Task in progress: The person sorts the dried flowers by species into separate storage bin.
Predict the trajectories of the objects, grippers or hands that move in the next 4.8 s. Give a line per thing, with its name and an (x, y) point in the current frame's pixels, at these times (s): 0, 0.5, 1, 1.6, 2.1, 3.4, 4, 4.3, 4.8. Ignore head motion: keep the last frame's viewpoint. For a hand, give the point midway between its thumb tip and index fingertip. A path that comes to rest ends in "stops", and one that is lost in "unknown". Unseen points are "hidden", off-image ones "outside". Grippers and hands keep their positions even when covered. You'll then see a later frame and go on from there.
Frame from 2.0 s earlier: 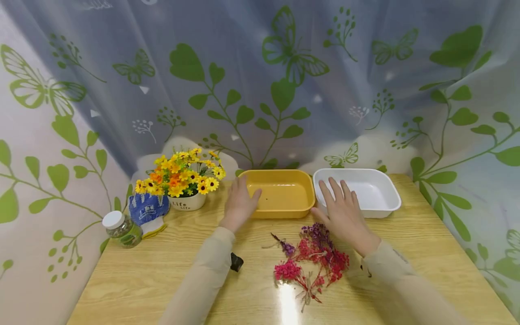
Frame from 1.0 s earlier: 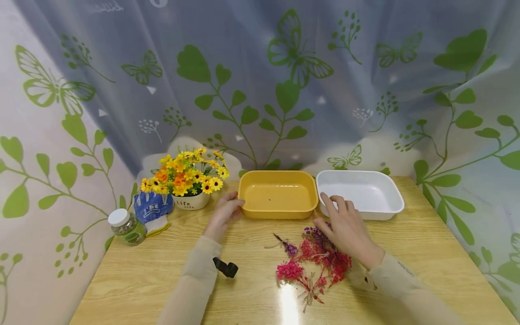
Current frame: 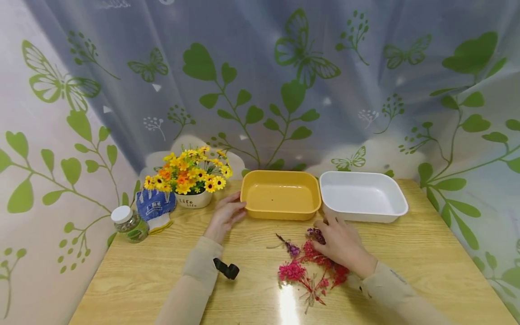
purple dried flower sprig: (315, 236) (317, 234) (323, 223) (323, 220) (321, 219) (275, 177) (267, 196) stops
right hand: (311, 230) (311, 230) (317, 216) (321, 213) (324, 209) (275, 171) (270, 172) (281, 179) (304, 209)

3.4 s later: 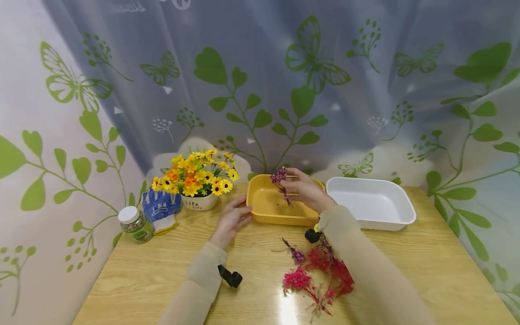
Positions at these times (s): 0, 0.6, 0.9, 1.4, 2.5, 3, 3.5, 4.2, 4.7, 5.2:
purple dried flower sprig: (281, 181) (273, 200) stops
purple dried flower sprig: (326, 246) (326, 246) (326, 246) (326, 246) (320, 236) (327, 230) (336, 232) (322, 211) (306, 189) (291, 179)
right hand: (282, 175) (276, 175) (288, 183) (311, 214) (315, 228) (319, 222) (323, 219) (318, 195) (303, 174) (289, 167)

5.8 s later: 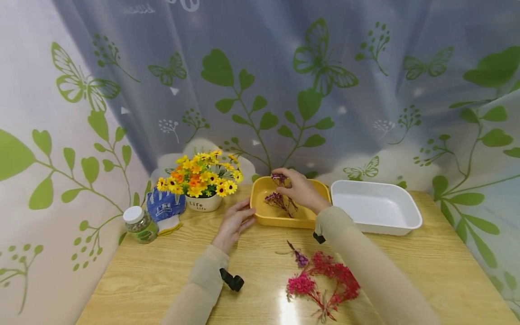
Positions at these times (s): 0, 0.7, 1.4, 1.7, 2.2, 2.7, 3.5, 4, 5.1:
purple dried flower sprig: (282, 185) (264, 199) stops
small purple dried flower sprig: (300, 258) (300, 258) (300, 258) (300, 258) (298, 262) (295, 255) (297, 245) (300, 212) (301, 188)
right hand: (273, 179) (288, 196) (292, 242) (292, 251) (292, 257) (292, 251) (291, 242) (294, 210) (297, 180)

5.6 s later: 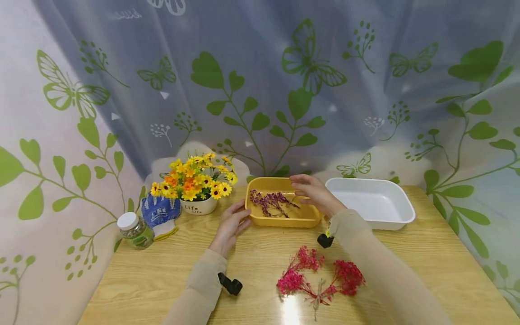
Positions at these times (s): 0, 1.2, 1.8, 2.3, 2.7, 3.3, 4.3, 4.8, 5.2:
pink dried flower sprig: (307, 259) (307, 259) (307, 259) (313, 259) (310, 255) (306, 242) (306, 234) (299, 229) (303, 224)
left hand: (249, 202) (253, 204) (304, 238) (305, 250) (300, 251) (302, 238) (301, 237) (298, 232) (303, 225)
right hand: (290, 180) (383, 172) (402, 193) (400, 203) (398, 205) (390, 203) stops

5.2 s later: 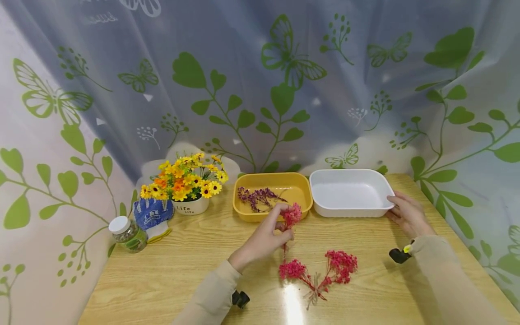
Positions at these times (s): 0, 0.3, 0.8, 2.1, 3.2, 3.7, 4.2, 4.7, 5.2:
pink dried flower sprig: (291, 218) (296, 212) (310, 188) (321, 171) (339, 191) stops
bright pink dried flower sprig: (293, 270) (293, 270) (293, 270) (293, 270) (293, 270) (293, 270) (305, 273) (303, 269) (308, 265)
left hand: (293, 219) (296, 211) (309, 187) (321, 172) (328, 219) (314, 261) (303, 274) (297, 262) (307, 268)

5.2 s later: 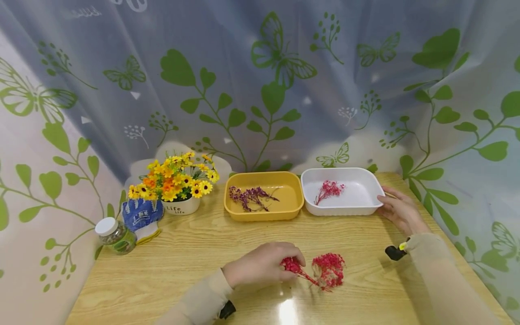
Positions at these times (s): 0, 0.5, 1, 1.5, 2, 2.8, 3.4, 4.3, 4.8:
bright pink dried flower sprig: (293, 266) (289, 257) (292, 241) (291, 232) (289, 202) (308, 178) (325, 176) (351, 192) (351, 192)
left hand: (299, 267) (300, 260) (299, 241) (300, 232) (295, 199) (312, 175) (325, 169) (321, 179) (330, 227)

